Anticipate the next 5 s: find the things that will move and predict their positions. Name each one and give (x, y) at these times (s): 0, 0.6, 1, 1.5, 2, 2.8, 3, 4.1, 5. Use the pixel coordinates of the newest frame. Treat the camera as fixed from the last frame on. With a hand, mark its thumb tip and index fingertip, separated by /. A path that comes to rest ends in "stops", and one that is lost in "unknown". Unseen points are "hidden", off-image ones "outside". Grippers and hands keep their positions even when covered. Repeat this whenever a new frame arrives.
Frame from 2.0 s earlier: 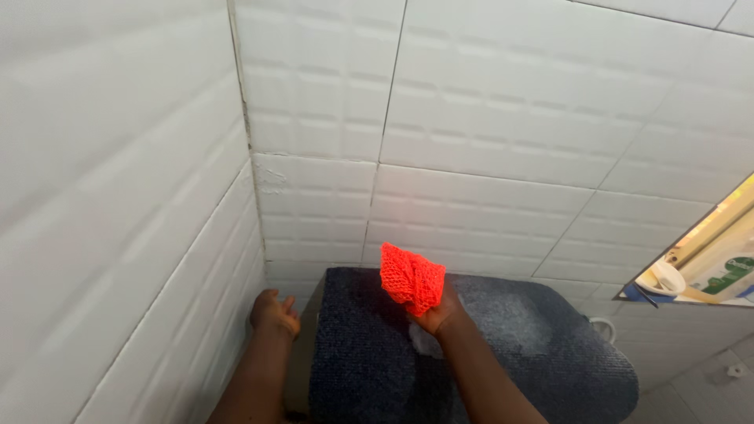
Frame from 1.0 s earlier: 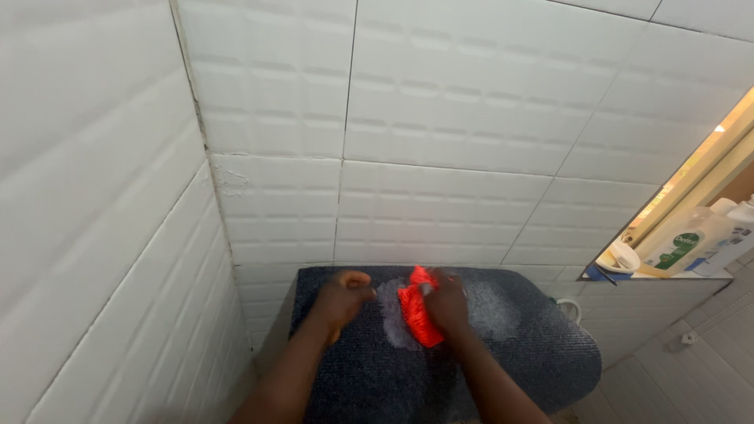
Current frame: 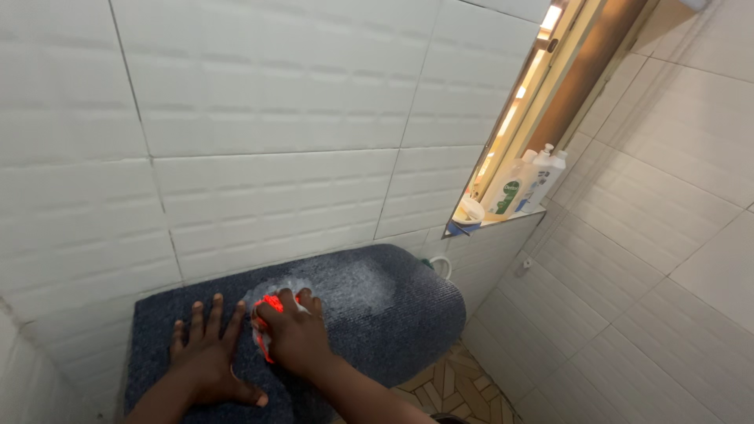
orange knitted scrubbing cloth: (271, 313) (272, 289) (273, 325) (270, 267) (300, 262) (312, 257) (312, 255) (263, 317) (259, 276)
right hand: (260, 328)/(259, 314) (257, 301)/(265, 286) (263, 338)/(264, 323) (258, 280)/(263, 272) (285, 265)/(287, 262) (305, 267)/(305, 262) (303, 268)/(302, 261) (254, 332)/(255, 318) (253, 286)/(251, 276)

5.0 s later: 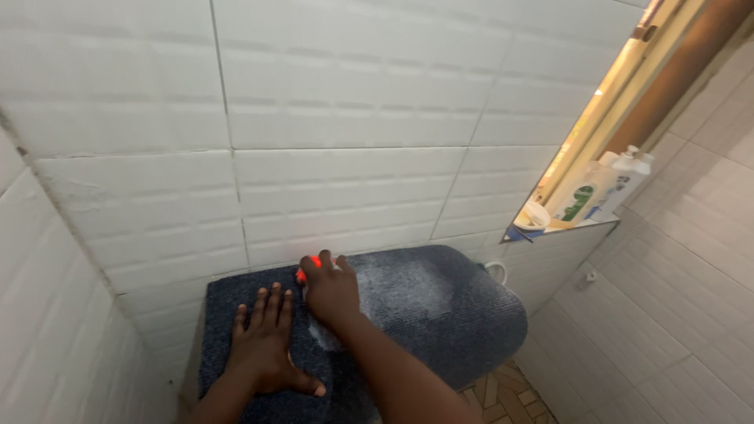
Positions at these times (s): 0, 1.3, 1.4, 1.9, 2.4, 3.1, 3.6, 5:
orange knitted scrubbing cloth: (313, 267) (315, 259) (314, 263) (315, 315) (316, 288) (320, 283) (331, 305) (336, 298)
right hand: (307, 276)/(306, 266) (311, 270)/(310, 261) (307, 272)/(311, 263) (311, 329)/(313, 315) (317, 298)/(314, 288) (316, 292)/(319, 280) (326, 316)/(330, 302) (345, 276)/(347, 267)

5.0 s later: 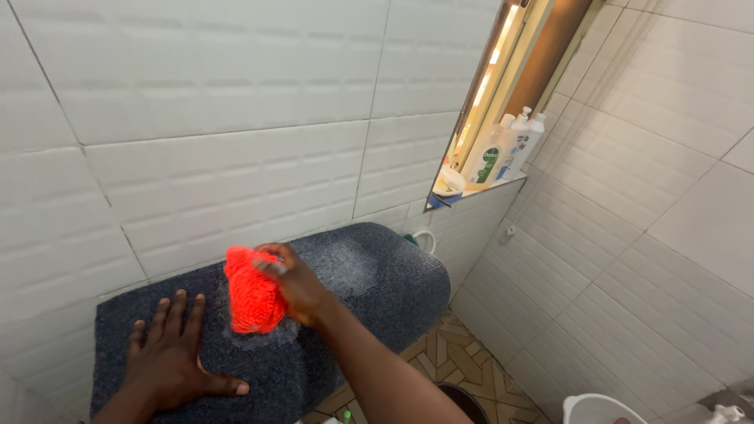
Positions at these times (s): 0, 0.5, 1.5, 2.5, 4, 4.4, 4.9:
orange knitted scrubbing cloth: (253, 291) (246, 287) (264, 261) (296, 239) (310, 262) (318, 261) (336, 234)
right hand: (259, 267)/(263, 257) (204, 319)/(222, 285) (245, 277)/(257, 258) (281, 249)/(295, 237) (305, 275)/(311, 259) (307, 275)/(313, 264) (320, 239)/(335, 230)

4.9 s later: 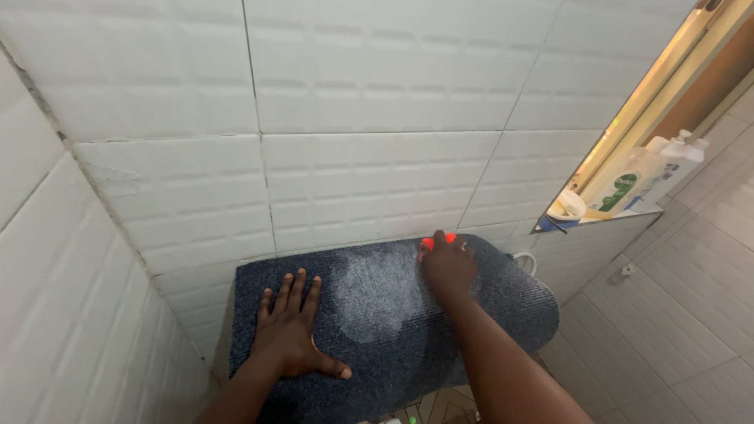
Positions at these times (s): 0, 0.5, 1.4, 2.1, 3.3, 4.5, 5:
orange knitted scrubbing cloth: (438, 244) (402, 253) (454, 247) (450, 249) (398, 262) (353, 284) (352, 279)
left hand: (348, 378)/(314, 279) (346, 380)/(313, 279) (346, 380)/(314, 280) (346, 380)/(313, 279) (346, 382)/(313, 281) (256, 293)/(215, 301) (249, 293)/(221, 307)
right hand: (422, 245)/(437, 240) (387, 262)/(396, 253) (435, 252)/(453, 242) (432, 254)/(444, 245) (387, 272)/(392, 260) (339, 296)/(347, 278) (337, 289)/(347, 272)

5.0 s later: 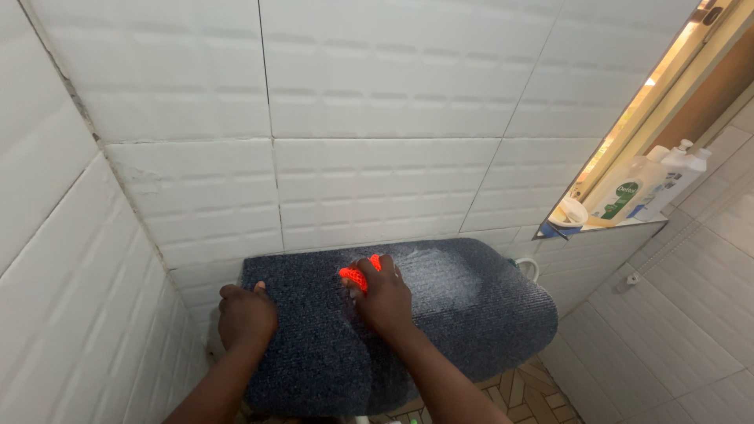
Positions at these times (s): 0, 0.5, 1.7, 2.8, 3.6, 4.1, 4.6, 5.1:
orange knitted scrubbing cloth: (359, 272) (358, 270) (360, 271) (357, 265) (348, 301) (397, 321) (405, 362) (406, 346)
dark blue mat: (398, 320) (404, 320) (445, 316) (455, 287) stops
left hand: (262, 284)/(235, 297) (270, 277)/(256, 291) (321, 278)/(302, 278) (320, 302)/(310, 278) (327, 305)/(326, 299) (352, 316)/(355, 322) (361, 353)/(363, 363) (383, 309)/(377, 325)
right hand: (345, 281)/(355, 266) (343, 279)/(353, 263) (345, 292)/(350, 265) (344, 273)/(348, 255) (354, 274)/(344, 272) (403, 289)/(384, 293) (402, 336)/(399, 340) (403, 328)/(399, 332)

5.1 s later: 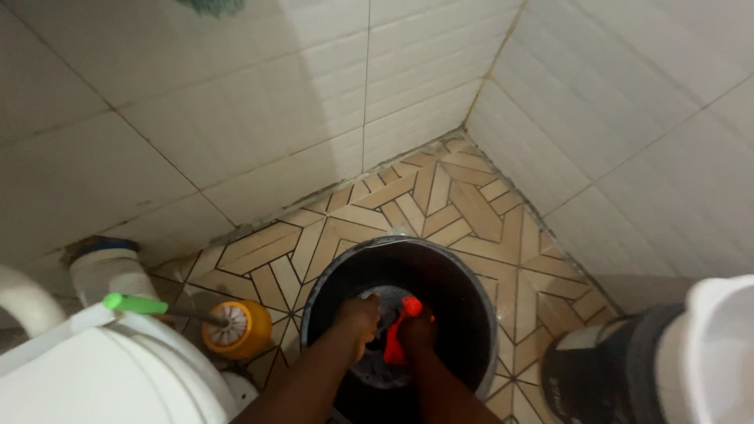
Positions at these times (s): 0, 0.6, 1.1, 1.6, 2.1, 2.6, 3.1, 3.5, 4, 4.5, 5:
orange knitted scrubbing cloth: (402, 327) (352, 312) (373, 348) (387, 260) (335, 201) (355, 261) (362, 266) (335, 277) (326, 264) (321, 274) (302, 257)
left hand: (375, 292)/(370, 308) (348, 280)/(365, 292) (352, 327)/(365, 336) (384, 234)/(402, 237) (331, 197)/(348, 195) (335, 272)/(339, 260) (336, 285)/(329, 258) (334, 315)/(323, 272) (352, 354)/(310, 273) (351, 351)/(308, 275) (352, 354)/(304, 277)
right hand: (399, 310)/(395, 313) (356, 281)/(341, 283) (396, 307)/(369, 309) (405, 207)/(379, 208) (342, 163)/(313, 164) (354, 217)/(327, 229) (359, 221)/(345, 233) (330, 299)/(329, 274) (322, 258)/(325, 237) (321, 280)/(314, 258) (305, 259)/(296, 247)

